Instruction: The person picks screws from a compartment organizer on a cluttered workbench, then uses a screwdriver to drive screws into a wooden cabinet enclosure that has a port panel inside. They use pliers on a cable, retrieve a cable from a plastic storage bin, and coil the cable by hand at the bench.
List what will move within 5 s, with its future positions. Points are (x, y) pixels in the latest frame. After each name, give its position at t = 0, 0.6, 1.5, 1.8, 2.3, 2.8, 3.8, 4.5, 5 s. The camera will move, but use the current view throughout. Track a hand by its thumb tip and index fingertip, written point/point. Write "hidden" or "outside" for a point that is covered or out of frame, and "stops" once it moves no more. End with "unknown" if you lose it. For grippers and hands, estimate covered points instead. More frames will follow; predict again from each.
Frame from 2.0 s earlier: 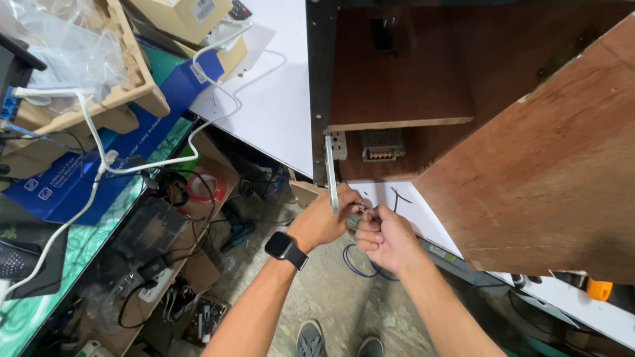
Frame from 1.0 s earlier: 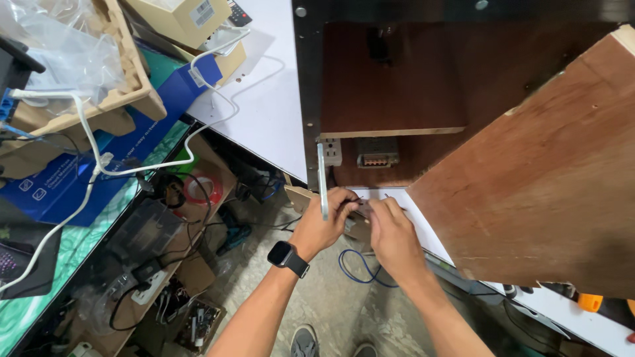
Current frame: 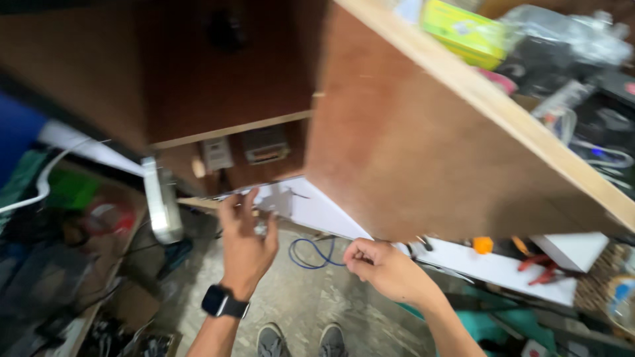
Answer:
wooden cabinet door: (446, 149) (347, 126) (420, 84) (422, 85) (378, 143) stops
long orange-handled screwdriver: (482, 245) (487, 220) (605, 223) (465, 205) (297, 156) (290, 147) (255, 129) (255, 125) (246, 128)
black power wire: (224, 184) (224, 184) (224, 184) (224, 184) (224, 184) (240, 208) (259, 174) (263, 170) (267, 167)
left hand: (271, 214)/(256, 190) (371, 233)/(378, 201) (383, 207)/(386, 165) (349, 220)/(356, 187) (217, 249)/(220, 225) (237, 216)/(234, 204) (260, 168)/(257, 169) (267, 168)/(259, 167) (267, 166)/(256, 164)
right hand: (352, 267)/(351, 267) (481, 238)/(500, 234) outside/(624, 223) (472, 217)/(509, 184) (293, 163)/(310, 134) (285, 155)/(301, 125) (258, 130)/(261, 111) (272, 131)/(279, 107) (265, 138)/(265, 113)

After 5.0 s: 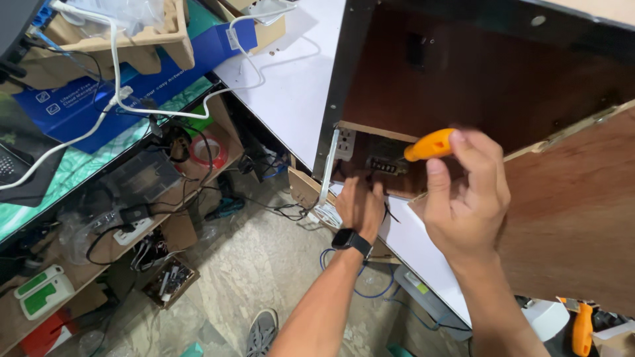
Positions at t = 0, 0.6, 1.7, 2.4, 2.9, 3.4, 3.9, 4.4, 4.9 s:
left hand: (375, 178)/(366, 171) (378, 173)/(370, 170) (376, 179)/(368, 170) (375, 182)/(369, 172) (371, 173)/(368, 169) (379, 175)/(371, 166) (376, 170)/(379, 170) (366, 177)/(370, 168) (372, 183)/(366, 171)
right hand: (436, 162)/(455, 143) (438, 152)/(454, 140) (424, 152)/(448, 139) (421, 146)/(449, 138) (423, 158)/(449, 144) (427, 150)/(447, 132) (412, 143)/(447, 136) (409, 139)/(444, 136) (418, 148)/(449, 138)

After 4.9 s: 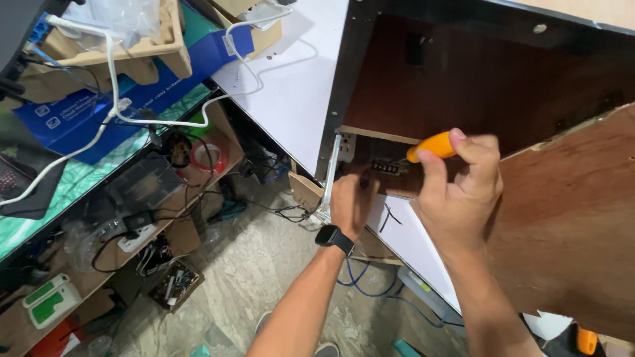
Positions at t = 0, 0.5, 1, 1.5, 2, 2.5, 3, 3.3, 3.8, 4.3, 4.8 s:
long orange-handled screwdriver: (432, 148) (433, 146) (432, 147) (432, 146) (434, 147) (438, 150) (440, 147) (437, 148) (433, 148) (412, 142) (418, 147)
left hand: (375, 182)/(369, 170) (379, 185)/(369, 178) (377, 182)/(367, 178) (384, 186)/(373, 179) (381, 183)/(370, 180) (381, 176)/(373, 175) (377, 176)/(374, 174) (377, 174)/(373, 162) (377, 175)/(372, 158) (378, 175)/(372, 159) (377, 175)/(368, 173)
right hand: (422, 148)/(454, 138) (418, 147)/(452, 141) (417, 148)/(452, 140) (417, 149)/(452, 140) (418, 149)/(456, 140) (421, 157)/(462, 145) (430, 159)/(468, 137) (427, 160)/(462, 136) (422, 157)/(458, 132) (404, 145)/(428, 134) (424, 154)/(441, 149)

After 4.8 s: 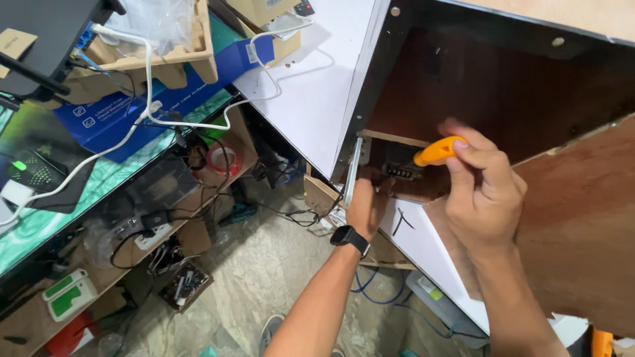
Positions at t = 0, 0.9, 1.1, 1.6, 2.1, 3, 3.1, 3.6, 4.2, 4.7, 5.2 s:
long orange-handled screwdriver: (437, 152) (443, 153) (438, 151) (437, 153) (442, 157) (431, 156) (431, 156) (454, 171) outside (553, 333) (542, 330)
left hand: (392, 181)/(382, 178) (391, 181)/(384, 180) (391, 181)/(384, 180) (390, 183)/(383, 181) (389, 182)/(384, 184) (386, 193)/(385, 189) (384, 196)/(386, 189) (384, 199)/(383, 185) (476, 356)/(470, 350) outside outside
right hand: (443, 159)/(459, 154) (439, 158)/(466, 149) (438, 153)/(464, 144) (438, 158)/(466, 143) (433, 156)/(468, 146) (419, 151)/(449, 148) (419, 151)/(449, 150) (449, 184)/(493, 175) outside outside outside

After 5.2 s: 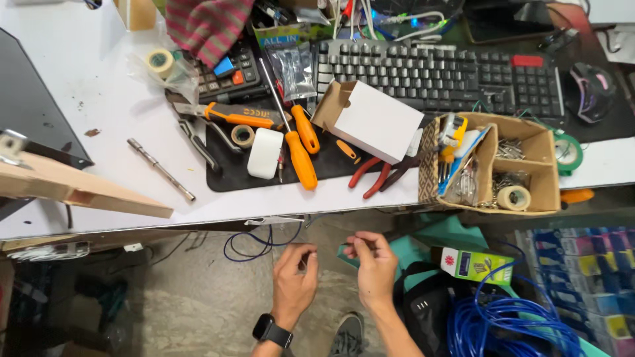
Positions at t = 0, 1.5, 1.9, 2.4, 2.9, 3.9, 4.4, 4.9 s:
translucent storage bin lid: hidden (318, 174) (320, 173) (319, 153) (319, 145) stops
left hand: (311, 256)/(312, 250) (275, 180)/(278, 180) (276, 177)/(278, 176) (273, 155)/(275, 149) (288, 185)/(285, 156) (289, 218)/(292, 199) stops
right hand: (358, 241)/(356, 235) (315, 188)/(309, 181) (298, 183)/(297, 183) (302, 179)/(303, 165) (310, 179)/(309, 164) (301, 184)/(301, 178) (328, 178)/(322, 167) (323, 174)/(322, 167)

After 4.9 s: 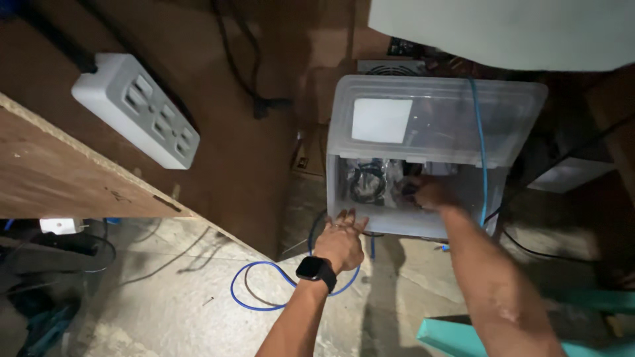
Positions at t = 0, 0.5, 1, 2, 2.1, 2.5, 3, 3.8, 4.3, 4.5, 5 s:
black cable in a clear plastic bag: (408, 189) (413, 192) (415, 174) outside hidden hidden hidden hidden hidden hidden hidden
left hand: (354, 242)/(364, 218) (353, 232)/(364, 216) (357, 226)/(363, 200) (385, 325)/(396, 293) outside/(423, 333) unknown
right hand: (409, 192)/(406, 182) (405, 201)/(401, 186) (403, 169)/(418, 156) (443, 274)/(421, 261) (498, 262)/(462, 240) unknown

